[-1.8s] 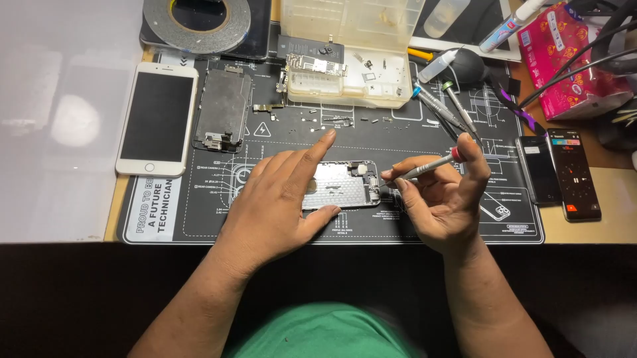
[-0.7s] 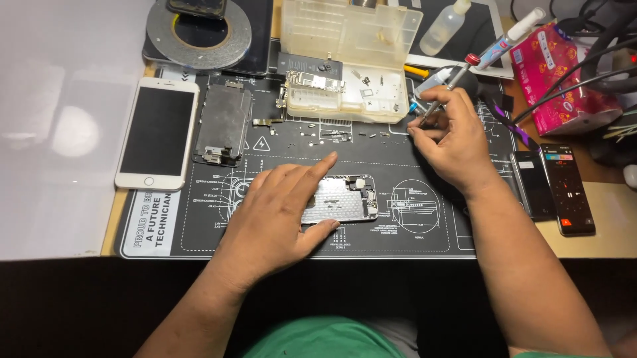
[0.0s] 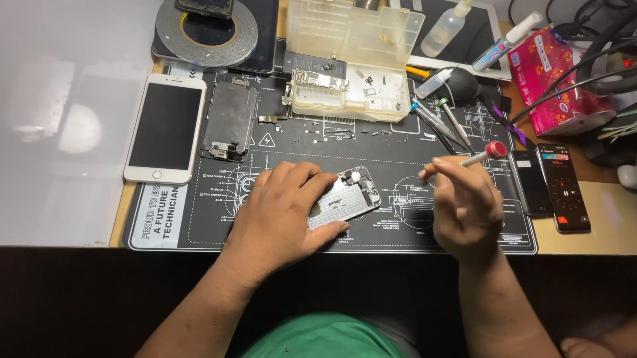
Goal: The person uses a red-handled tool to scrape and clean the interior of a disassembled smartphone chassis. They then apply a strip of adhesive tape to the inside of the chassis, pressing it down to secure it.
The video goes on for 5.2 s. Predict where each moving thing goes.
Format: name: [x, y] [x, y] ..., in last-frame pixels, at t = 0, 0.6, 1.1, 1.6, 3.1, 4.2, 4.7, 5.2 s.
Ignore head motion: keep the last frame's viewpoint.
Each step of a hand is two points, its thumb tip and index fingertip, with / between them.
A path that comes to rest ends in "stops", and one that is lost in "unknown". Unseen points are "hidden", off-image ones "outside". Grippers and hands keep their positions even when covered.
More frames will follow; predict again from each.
red-capped precision screwdriver: [468, 162] [382, 198] [351, 193] [341, 197] [423, 161] [422, 171] [458, 167] [439, 162]
silver smartphone chassis: [336, 202] [335, 207] [329, 210] [329, 211] [343, 216] [342, 218] [342, 216] [345, 209]
left hand: [344, 228]/[332, 182] [332, 211]/[333, 172] [322, 209]/[332, 172] [319, 210]/[332, 169] [323, 195]/[330, 188] [328, 206]/[335, 198] [324, 204]/[335, 195] [326, 203]/[336, 189]
right hand: [441, 178]/[438, 167] [371, 203]/[374, 174] [360, 196]/[358, 173] [353, 194]/[360, 184] [418, 170]/[401, 167] [413, 177]/[403, 173] [434, 178]/[469, 142] [423, 178]/[478, 139]

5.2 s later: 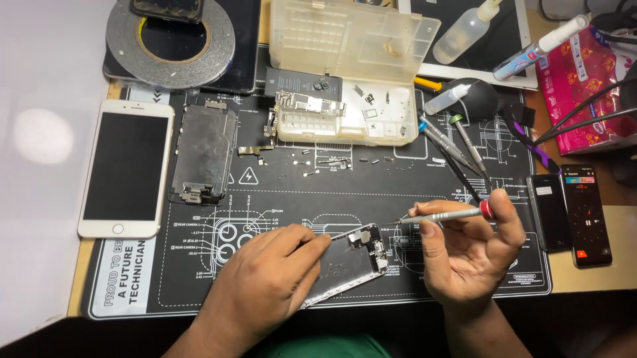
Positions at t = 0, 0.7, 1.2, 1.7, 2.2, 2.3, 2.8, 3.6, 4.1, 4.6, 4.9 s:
red-capped precision screwdriver: [448, 215] [433, 290] [370, 313] [366, 312] [389, 321] [380, 302] [449, 257] [404, 242] [377, 258] [373, 255] [378, 250]
silver smartphone chassis: [336, 266] [335, 271] [332, 271] [330, 271] [333, 273] [332, 276] [333, 282] [346, 277] stops
left hand: [315, 258]/[326, 242] [311, 252]/[323, 242] [312, 251]/[324, 239] [310, 250]/[325, 240] [317, 255]/[325, 242] [316, 258]/[326, 245] [322, 265]/[320, 248] [366, 302]/[349, 262] stops
right hand: [428, 228]/[498, 197] [409, 279]/[418, 271] [367, 319]/[362, 308] [362, 305]/[358, 310] [393, 300]/[377, 287] [381, 280]/[365, 274] [442, 259]/[422, 226] [392, 247]/[424, 216] [366, 266]/[381, 238] [391, 253]/[385, 216] [392, 253]/[397, 219]

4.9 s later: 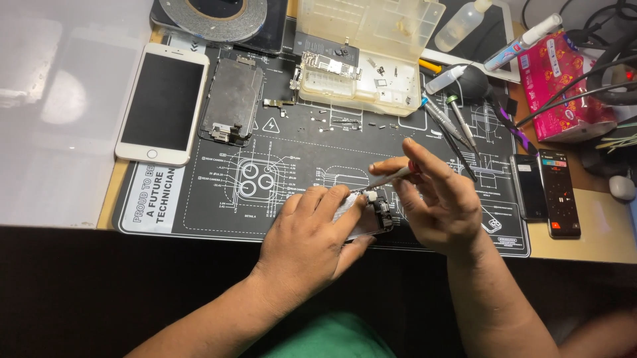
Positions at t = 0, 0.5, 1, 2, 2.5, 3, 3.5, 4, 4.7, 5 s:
red-capped precision screwdriver: [390, 178] [394, 179] [396, 182] [398, 174] [401, 174] [405, 172] [420, 168] [485, 85] [477, 89] [502, 105]
right hand: [400, 185]/[410, 144] [394, 184]/[412, 150] [391, 194]/[412, 159] [388, 187]/[423, 149] [390, 186]/[427, 147] [392, 186]/[431, 143] [403, 180]/[464, 143] [450, 111]/[462, 87] [432, 122]/[460, 80] [487, 118]/[488, 93]

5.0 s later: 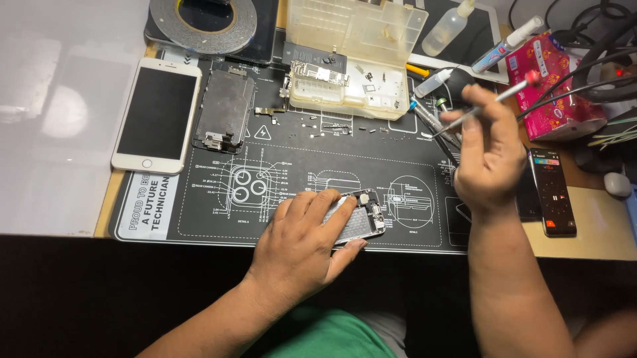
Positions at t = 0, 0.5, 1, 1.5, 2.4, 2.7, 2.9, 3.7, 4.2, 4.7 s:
red-capped precision screwdriver: [485, 105] [428, 200] [372, 212] [369, 227] [421, 124] [427, 127] [444, 127] [451, 181] [450, 182] [443, 174]
left hand: [363, 242]/[350, 202] [364, 241]/[350, 196] [363, 241]/[356, 188] [361, 237]/[353, 180] [364, 241]/[354, 183] [364, 241]/[354, 182] [363, 240]/[351, 182] [363, 240]/[355, 198] [325, 189]/[327, 195] [325, 222]/[328, 145]
right hand: [471, 119]/[471, 94] [418, 204]/[460, 171] [367, 209]/[374, 193] [365, 206]/[369, 196] [420, 127]/[418, 119] [422, 128]/[415, 120] [433, 133]/[438, 126] [435, 187]/[436, 172] [436, 191]/[451, 159] [427, 189]/[457, 146]

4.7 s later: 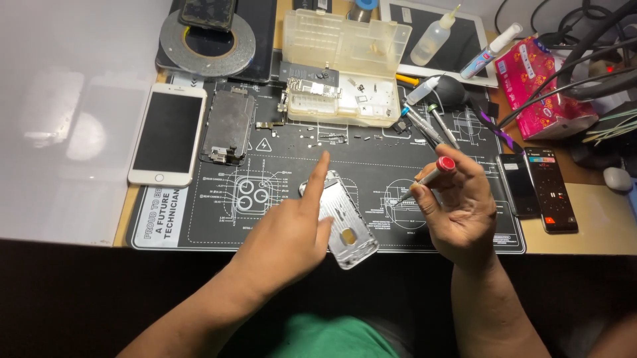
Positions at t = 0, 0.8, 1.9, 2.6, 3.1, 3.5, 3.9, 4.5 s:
red-capped precision screwdriver: [430, 176] [354, 156] [357, 156] [355, 159] [341, 166] [342, 164] [348, 162] [356, 160]
left hand: [322, 225]/[321, 155] [331, 235]/[306, 182] [328, 236]/[311, 177] stops
right hand: [416, 190]/[440, 149] [357, 162]/[370, 119] [356, 164]/[372, 130] [357, 166]/[370, 132] [351, 168]/[350, 139] [340, 180]/[353, 142] [349, 174]/[361, 132] [355, 173]/[374, 125]

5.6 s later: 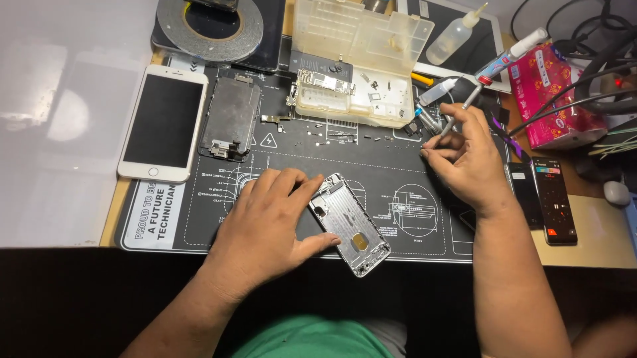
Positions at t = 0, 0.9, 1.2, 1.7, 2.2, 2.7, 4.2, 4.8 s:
red-capped precision screwdriver: [460, 111] [352, 168] [353, 170] [341, 182] [347, 179] [347, 180] [468, 121] [483, 122]
right hand: [428, 150]/[440, 110] [345, 183]/[369, 139] [346, 184]/[370, 142] [336, 187]/[353, 170] [344, 186]/[361, 163] [344, 187]/[362, 164] [433, 149]/[446, 121] [462, 139]/[458, 121]

